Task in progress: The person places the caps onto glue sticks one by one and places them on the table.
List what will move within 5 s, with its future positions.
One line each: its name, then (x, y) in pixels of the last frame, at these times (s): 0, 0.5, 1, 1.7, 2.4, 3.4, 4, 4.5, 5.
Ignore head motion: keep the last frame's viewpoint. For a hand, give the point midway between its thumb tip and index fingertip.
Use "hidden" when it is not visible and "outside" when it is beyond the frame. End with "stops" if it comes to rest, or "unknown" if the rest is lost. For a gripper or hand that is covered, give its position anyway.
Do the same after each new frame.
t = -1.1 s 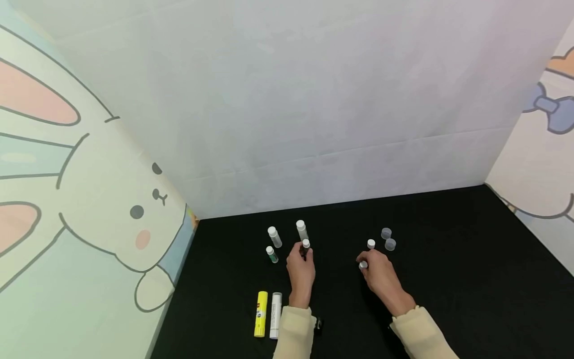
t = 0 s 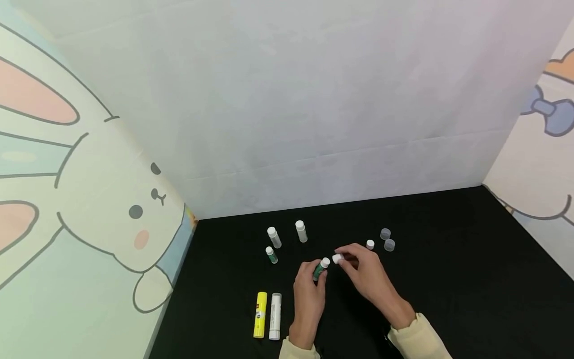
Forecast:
green and white glue stick: (320, 269) (322, 273) (322, 273) (326, 276) (327, 278) (329, 280) (328, 282) stops
white glue stick cap: (338, 258) (333, 262) (334, 264) (333, 268) (334, 270) (334, 273) (332, 276) stops
left hand: (326, 271) (328, 273) (329, 275) (333, 278) (335, 279) (336, 286) (334, 289) stops
right hand: (338, 260) (334, 263) (333, 266) (333, 270) (334, 271) (334, 275) (333, 278) (332, 282) (332, 284)

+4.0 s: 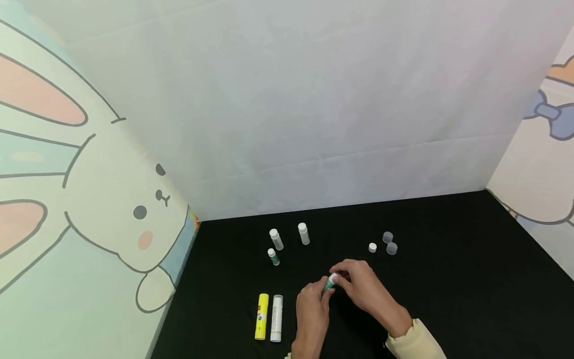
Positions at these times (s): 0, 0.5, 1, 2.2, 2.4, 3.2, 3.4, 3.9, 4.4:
green and white glue stick: (330, 284) (330, 287) (331, 288) (334, 292) (334, 292) (316, 304) (311, 307) (301, 315) (297, 317)
white glue stick cap: (334, 278) (333, 281) (334, 282) (338, 286) (338, 285) (319, 293) (313, 295) (301, 301) (296, 304)
left hand: (335, 291) (334, 294) (334, 294) (339, 301) (339, 303) (321, 313) (315, 315) (303, 323) (298, 325)
right hand: (335, 280) (334, 285) (334, 286) (335, 292) (335, 292) (315, 297) (309, 301) (297, 308) (292, 310)

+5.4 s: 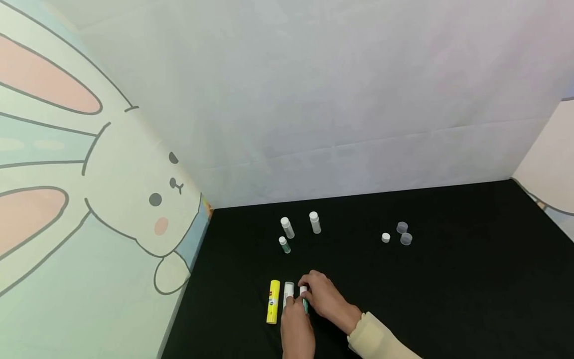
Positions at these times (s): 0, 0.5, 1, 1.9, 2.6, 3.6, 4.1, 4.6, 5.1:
green and white glue stick: (284, 244) (284, 244) (284, 244) (284, 244) (283, 245) (283, 245) (286, 245) (295, 252) (305, 266)
white glue stick cap: (386, 237) (386, 237) (386, 237) (386, 237) (386, 237) (386, 237) (386, 242) (385, 246) (380, 254)
left hand: (308, 313) (308, 313) (303, 272) (280, 246) (282, 244) (285, 246) (289, 246) (298, 253) (311, 267)
right hand: (300, 296) (302, 297) (322, 279) (380, 243) (401, 239) (388, 240) (389, 243) (387, 247) (381, 254)

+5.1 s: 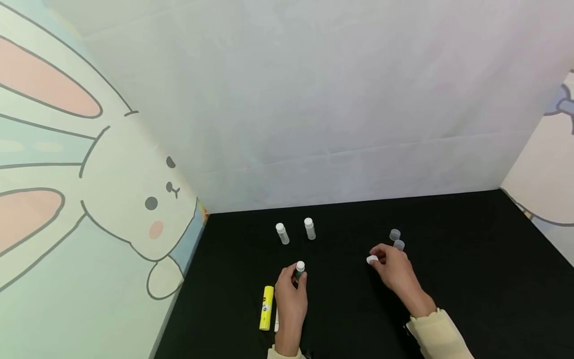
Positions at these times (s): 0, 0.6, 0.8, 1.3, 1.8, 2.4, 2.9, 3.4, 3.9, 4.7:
green and white glue stick: (299, 271) (311, 278) (315, 280) (320, 283) (322, 287) (325, 289) (328, 292) (329, 293) (332, 296) (338, 300)
white glue stick cap: (372, 260) (368, 266) (366, 267) (364, 269) (359, 272) (346, 278) (341, 281) (340, 284) (340, 287) (343, 292)
left hand: (304, 272) (317, 280) (322, 281) (328, 286) (329, 290) (332, 293) (336, 295) (338, 295) (341, 299) (346, 305)
right hand: (374, 261) (369, 267) (367, 269) (365, 271) (359, 274) (346, 280) (342, 285) (340, 287) (340, 292) (341, 298)

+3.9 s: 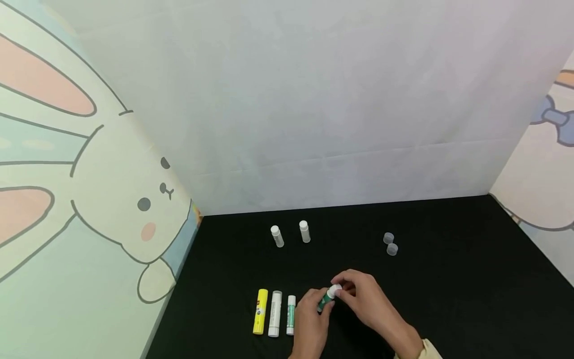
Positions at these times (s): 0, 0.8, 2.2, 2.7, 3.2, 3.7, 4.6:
green and white glue stick: (326, 299) (332, 303) (329, 307) (319, 317) (313, 319) (310, 316) (307, 317)
white glue stick cap: (335, 290) (338, 295) (334, 300) (323, 307) (317, 307) (309, 303) (306, 303)
left hand: (335, 302) (341, 308) (335, 314) (325, 319) (316, 326) stops
right hand: (335, 295) (336, 301) (330, 305) (321, 312) (312, 309) (307, 306) (305, 308)

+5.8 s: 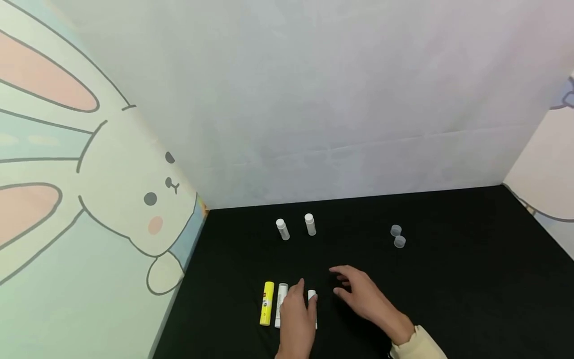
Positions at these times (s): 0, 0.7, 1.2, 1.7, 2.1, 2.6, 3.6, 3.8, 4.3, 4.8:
left hand: (312, 292) (288, 261) (282, 249) (280, 242) (280, 236) (279, 233) (283, 230) stops
right hand: (333, 285) (374, 257) (394, 246) (403, 240) stops

